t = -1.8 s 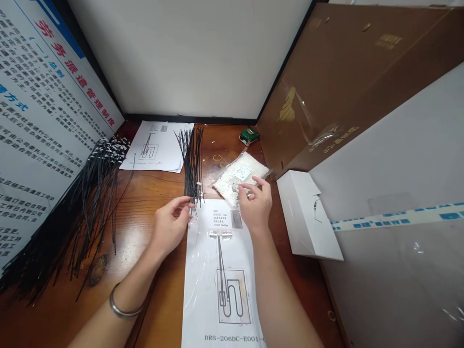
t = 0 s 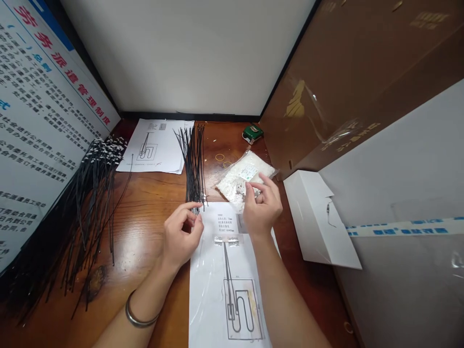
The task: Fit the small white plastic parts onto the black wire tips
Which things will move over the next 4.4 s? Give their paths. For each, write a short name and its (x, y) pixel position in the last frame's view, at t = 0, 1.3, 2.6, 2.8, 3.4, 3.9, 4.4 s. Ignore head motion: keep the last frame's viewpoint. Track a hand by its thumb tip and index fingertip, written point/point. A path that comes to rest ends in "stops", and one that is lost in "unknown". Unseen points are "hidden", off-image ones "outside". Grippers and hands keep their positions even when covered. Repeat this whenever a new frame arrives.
thin black wire: hidden (198, 182) (162, 220) (154, 218) (170, 214) (187, 259) (231, 201)
small white plastic part: (246, 184) (199, 214) hidden hidden hidden hidden hidden
left hand: (197, 215)/(195, 228) (198, 223)/(196, 212) (130, 199)/(129, 199) (113, 191)/(112, 197) (152, 195)/(156, 196) (196, 222)/(202, 213) (196, 218)/(202, 215)
right hand: (246, 185)/(244, 186) (200, 216)/(196, 211) (188, 225)/(181, 222) (187, 224)/(181, 221) (191, 219)/(188, 214) (196, 238)/(190, 232) (208, 209)/(205, 203)

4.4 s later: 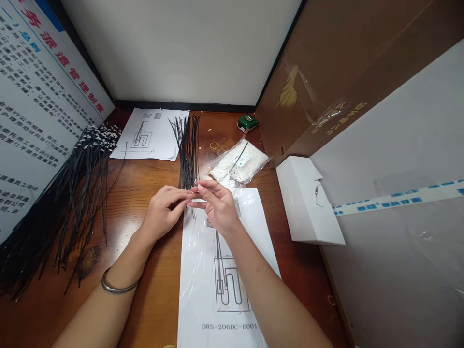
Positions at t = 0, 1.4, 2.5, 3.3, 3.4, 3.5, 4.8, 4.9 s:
thin black wire: (221, 180) (149, 207) (170, 236) (166, 238) (168, 248) (167, 249) (231, 163) (221, 162)
left hand: (188, 199)/(194, 196) (147, 175)/(146, 177) (180, 184)/(188, 191) (182, 184)/(187, 184) (182, 186)/(187, 186) (183, 186)/(187, 187) (165, 180)/(172, 179) (178, 191)/(179, 187)
right hand: (198, 187)/(197, 183) (196, 190)/(194, 186) (167, 222)/(162, 222) (167, 228)/(163, 227) (179, 213)/(176, 211) (187, 203)/(185, 200) (252, 170)/(256, 169) (248, 171)/(252, 169)

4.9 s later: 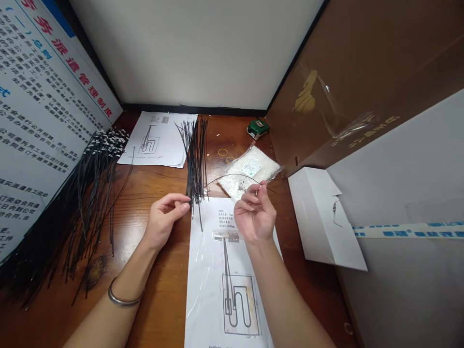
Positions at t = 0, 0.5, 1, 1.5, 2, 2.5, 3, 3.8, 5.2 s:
thin black wire: (233, 175) (205, 239) (182, 256) (187, 273) (170, 262) (170, 264) (167, 273) (173, 275) (168, 277)
left hand: (187, 205)/(188, 200) (189, 203)/(191, 200) (205, 228)/(196, 220) (202, 208)/(201, 210) (205, 211)/(203, 220) (201, 208)/(205, 208) (202, 212)/(208, 217) (203, 211)/(201, 215) (203, 206)/(203, 210)
right hand: (262, 186)/(266, 184) (226, 254)/(211, 241) (207, 212)/(202, 204) (197, 226)/(198, 226) (207, 210)/(205, 206) (201, 216)/(203, 218) (199, 219)/(201, 221) (195, 224)/(196, 226) (207, 202)/(205, 197)

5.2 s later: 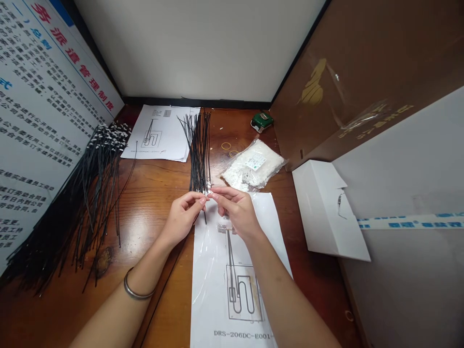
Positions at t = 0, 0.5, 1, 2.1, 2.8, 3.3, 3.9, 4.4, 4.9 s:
right hand: (212, 194)/(210, 190) (209, 195)/(206, 195) (211, 195)/(208, 193) (209, 197)/(207, 196) (210, 197)/(208, 197) (209, 198)/(207, 198) stops

